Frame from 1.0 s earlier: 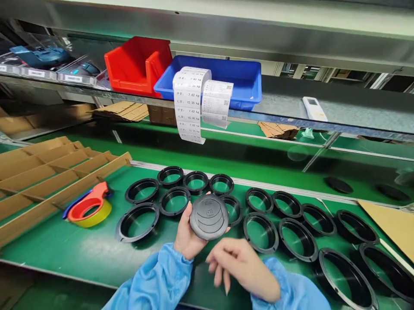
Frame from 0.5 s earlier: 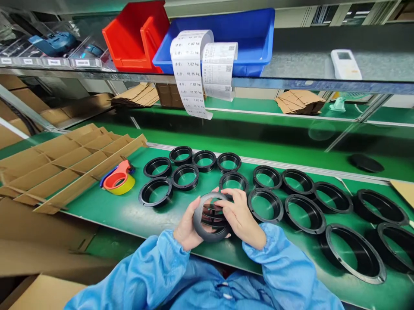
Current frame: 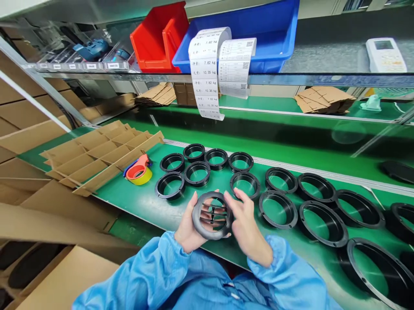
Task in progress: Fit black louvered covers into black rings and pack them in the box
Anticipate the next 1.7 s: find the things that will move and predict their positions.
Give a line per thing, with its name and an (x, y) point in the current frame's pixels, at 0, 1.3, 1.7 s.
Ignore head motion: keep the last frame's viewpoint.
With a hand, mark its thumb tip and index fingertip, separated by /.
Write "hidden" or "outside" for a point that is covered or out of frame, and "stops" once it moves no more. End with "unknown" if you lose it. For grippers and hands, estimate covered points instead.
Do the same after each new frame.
black louvered round cover: (212, 215) (198, 218) (185, 222)
black plastic ring: (170, 185) (198, 220) (193, 224)
left hand: (199, 194)/(217, 193) (190, 219)/(192, 213) (173, 222)/(179, 221)
right hand: (232, 225)/(226, 198) (195, 234)/(197, 198) (182, 233)/(187, 193)

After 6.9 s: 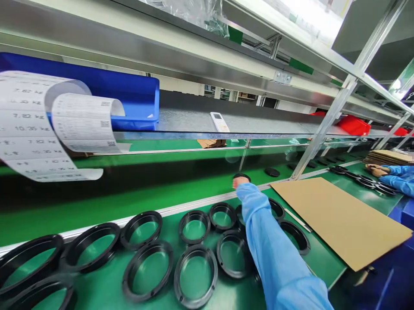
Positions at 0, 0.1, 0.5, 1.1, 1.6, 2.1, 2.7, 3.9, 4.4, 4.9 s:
black louvered round cover: (241, 178) (238, 180) (217, 193) (133, 245) outside outside outside outside outside outside

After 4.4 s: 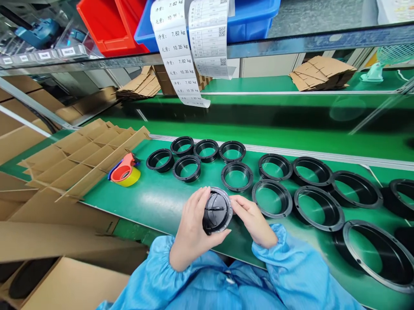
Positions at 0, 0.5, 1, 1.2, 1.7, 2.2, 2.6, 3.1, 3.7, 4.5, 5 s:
black louvered round cover: (216, 210) (217, 212) (215, 209) (215, 210) (213, 211) (221, 205) (228, 208) (225, 217) (227, 214) (225, 214) (209, 207)
left hand: (226, 228)/(209, 191) (225, 227)/(209, 188) (223, 221)/(210, 191) (224, 223)/(208, 190) (200, 197)/(217, 201) (233, 220)/(216, 188) (226, 215)/(225, 202) (222, 211)/(221, 214) (223, 209)/(226, 209) (228, 236)/(222, 192) (192, 194)/(213, 192)
right hand: (231, 201)/(222, 202) (230, 202)/(224, 207) (233, 199)/(227, 210) (235, 199)/(230, 204) (228, 211)/(220, 197) (236, 198)/(229, 208) (237, 191)/(238, 207) (233, 193)/(234, 212) (237, 195)/(226, 210) (239, 194)/(229, 213) (242, 193)/(232, 201)

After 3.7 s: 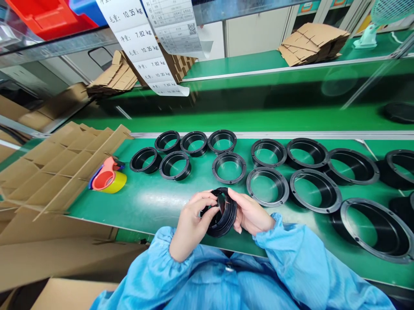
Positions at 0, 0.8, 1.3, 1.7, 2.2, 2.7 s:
black louvered round cover: (220, 212) (218, 213) (200, 207) (200, 207) (198, 209) (240, 194)
left hand: (216, 207)/(219, 206) (221, 237)/(213, 188) (180, 196)/(203, 190) (181, 196)/(203, 191) (183, 198)/(201, 193) (214, 170)/(210, 166)
right hand: (228, 190)/(219, 207) (230, 190)/(222, 210) (234, 188)/(224, 197) (231, 193)/(222, 198) (209, 235)/(203, 206) (227, 211)/(241, 171)

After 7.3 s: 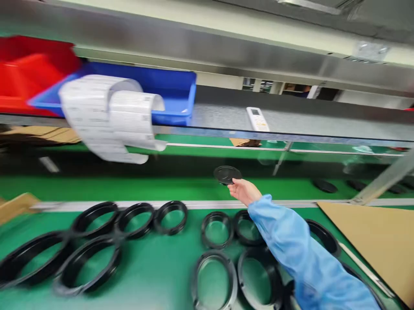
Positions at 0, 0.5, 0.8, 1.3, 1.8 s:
black louvered round cover: (227, 175) outside outside outside outside
right hand: (231, 180)/(230, 183) outside outside outside outside

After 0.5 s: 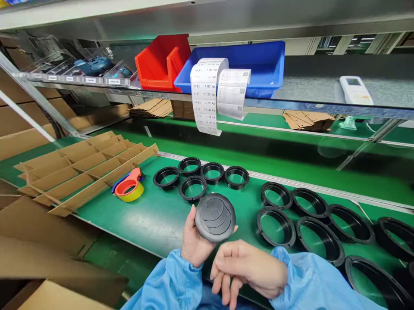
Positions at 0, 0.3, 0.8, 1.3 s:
black louvered round cover: (215, 217) (207, 234) (220, 245) (222, 240)
left hand: (196, 206)/(215, 203) (190, 216)/(210, 212) (207, 220)/(225, 227) (212, 218)/(230, 231)
right hand: (218, 253)/(216, 272) (226, 226)/(217, 223) (234, 231)/(223, 233) (219, 277)/(219, 226)

